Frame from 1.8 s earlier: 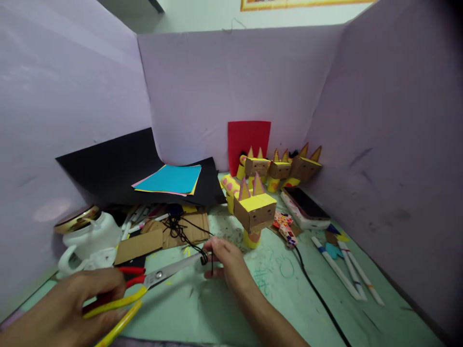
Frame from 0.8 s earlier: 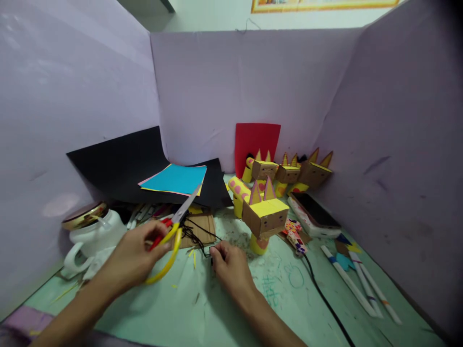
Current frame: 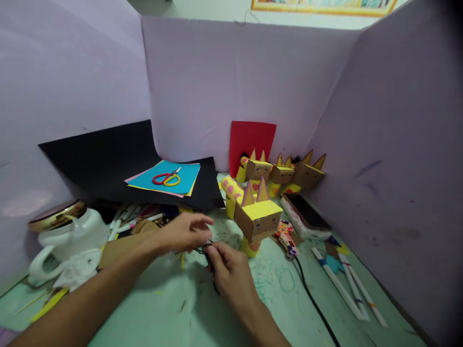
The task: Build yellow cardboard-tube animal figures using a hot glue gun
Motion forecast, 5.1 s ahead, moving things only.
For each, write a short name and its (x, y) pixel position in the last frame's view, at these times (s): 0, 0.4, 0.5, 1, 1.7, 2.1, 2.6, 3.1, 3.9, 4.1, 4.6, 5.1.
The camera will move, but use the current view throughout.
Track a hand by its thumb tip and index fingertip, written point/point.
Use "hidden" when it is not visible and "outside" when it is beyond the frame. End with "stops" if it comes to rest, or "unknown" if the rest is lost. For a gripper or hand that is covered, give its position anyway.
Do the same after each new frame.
black yarn: (207, 251) (211, 250) (203, 251) (207, 259) (204, 251) (206, 258) (208, 261) (214, 256) (215, 258) (213, 259) (214, 260) (213, 263)
left hand: (209, 232)/(210, 222) (182, 235)/(173, 239) (164, 214)/(155, 220) (197, 229)/(200, 223) (200, 231)/(196, 238) (202, 254)/(199, 265) (208, 254)/(207, 262) (214, 251)/(211, 252) (215, 261)/(215, 261) (215, 260)/(214, 261) (217, 262)/(215, 245) (217, 255)/(217, 251)
right hand: (210, 248)/(203, 259) (230, 249)/(225, 264) (235, 252)/(232, 268) (222, 261)/(219, 280) (259, 256)/(255, 283) (217, 251)/(208, 260) (212, 256)/(205, 266) (223, 249)/(219, 249) (217, 252)/(216, 247) (215, 253)/(212, 248) (214, 251)/(211, 249) (214, 254)/(211, 259)

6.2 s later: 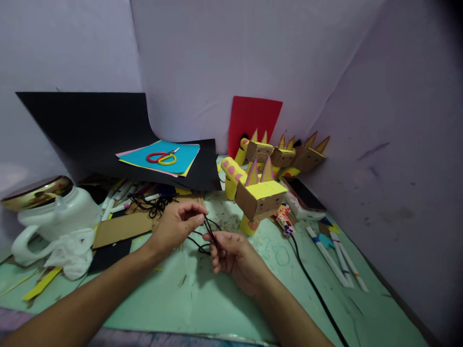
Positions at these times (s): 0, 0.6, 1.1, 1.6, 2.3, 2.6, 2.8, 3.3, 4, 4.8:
black yarn: (209, 233) (212, 232) (212, 234) (209, 246) (214, 240) (213, 241) (212, 241) (207, 244) (206, 249) (211, 246)
left hand: (207, 218)/(206, 216) (206, 212)/(206, 207) (221, 237)/(219, 245) (209, 262)/(205, 260) (216, 237)/(218, 251) (216, 236)/(215, 247) (211, 239)/(208, 244) (203, 246)/(203, 252) (209, 246)/(205, 253) (218, 238)/(208, 240)
right hand: (214, 233)/(205, 238) (216, 231)/(210, 235) (212, 236)/(215, 252) (210, 259)/(204, 233) (221, 230)/(224, 234) (221, 231)/(224, 233) (220, 230)/(223, 232) (214, 244)/(205, 241) (213, 243)/(209, 247) (213, 242)/(210, 242)

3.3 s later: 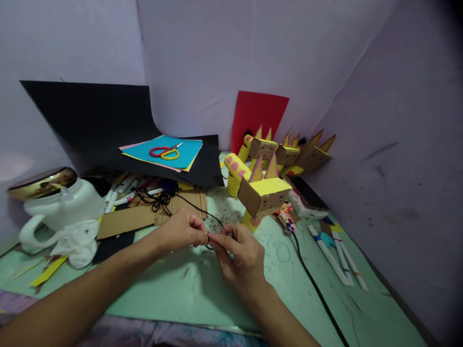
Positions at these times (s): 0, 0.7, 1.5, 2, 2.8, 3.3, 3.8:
black yarn: (210, 238) (209, 243) (214, 241) (216, 241) (219, 244) stops
left hand: (206, 240)/(205, 246) (212, 241)/(207, 247) (221, 232)/(210, 235) (221, 231)/(212, 234) (222, 239)/(224, 231) (220, 241)/(215, 242) (223, 240)/(217, 240)
right hand: (217, 239)/(208, 235) (216, 238)/(212, 242) (216, 236)/(213, 237) (214, 237)/(214, 236) (217, 240)/(222, 242) (215, 241)/(220, 242) (214, 247)/(219, 249)

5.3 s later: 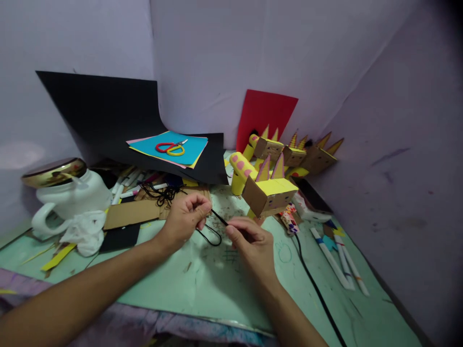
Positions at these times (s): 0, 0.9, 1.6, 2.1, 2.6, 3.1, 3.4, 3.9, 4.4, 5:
black yarn: (216, 221) (220, 232) (221, 240) (230, 245) (225, 244) (220, 231) (217, 229) (219, 231) (207, 234) (221, 230)
left hand: (216, 202)/(209, 209) (216, 225)/(216, 237) (213, 230)/(210, 239) (219, 237)/(213, 250) (219, 238)/(211, 249) (217, 229)/(210, 239) (216, 222)/(206, 232) (210, 227)/(204, 237) (215, 228)/(207, 238) (221, 226)/(218, 230)
right hand: (227, 227)/(224, 227) (245, 238)/(241, 237) (240, 249)/(239, 239) (225, 249)/(218, 230) (222, 251)/(216, 225) (221, 239)/(207, 222) (230, 236)/(216, 222) (214, 241)/(213, 210) (216, 235)/(208, 234) (223, 224)/(225, 227)

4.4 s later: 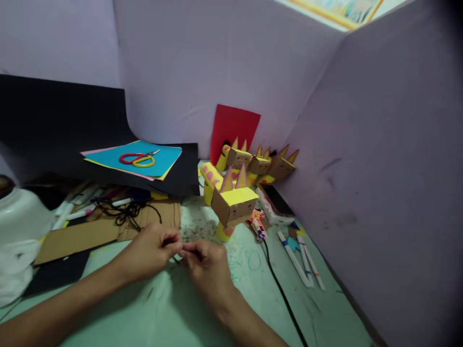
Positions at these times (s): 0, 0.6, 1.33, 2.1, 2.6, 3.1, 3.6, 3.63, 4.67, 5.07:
black yarn: (179, 253) (193, 247) (192, 247) (193, 247) (191, 246) (188, 248) (189, 253) (190, 257) (190, 244) (188, 244)
left hand: (188, 245)/(180, 257) (193, 242)/(191, 246) (198, 243)/(189, 242) (197, 244)/(185, 239) (188, 242)/(190, 248) (186, 246)/(184, 252) (191, 255)/(198, 246) (192, 256)/(197, 250) (190, 224)/(190, 238) (183, 227)/(180, 238)
right hand: (189, 252)/(182, 252) (195, 241)/(198, 243) (191, 244)/(194, 245) (192, 241)/(191, 246) (188, 242)/(192, 246) (183, 246)/(189, 248) (185, 251)/(189, 256) (184, 253)/(187, 257) (204, 249)/(197, 251) (201, 256)/(200, 235)

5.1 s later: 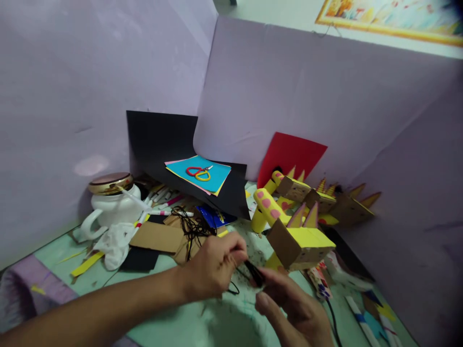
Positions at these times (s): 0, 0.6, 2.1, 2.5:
black yarn: (247, 270) (260, 136) (184, 299) (189, 297)
wide brown cardboard piece: (195, 247) (192, 243) (225, 238) (278, 345)
left hand: (247, 251)/(240, 261) (257, 111)/(259, 122) (201, 303)/(196, 299) (203, 289)/(197, 288)
right hand: (259, 288)/(256, 263) (211, 294)/(201, 257) (260, 259)/(241, 275) (314, 342)/outside

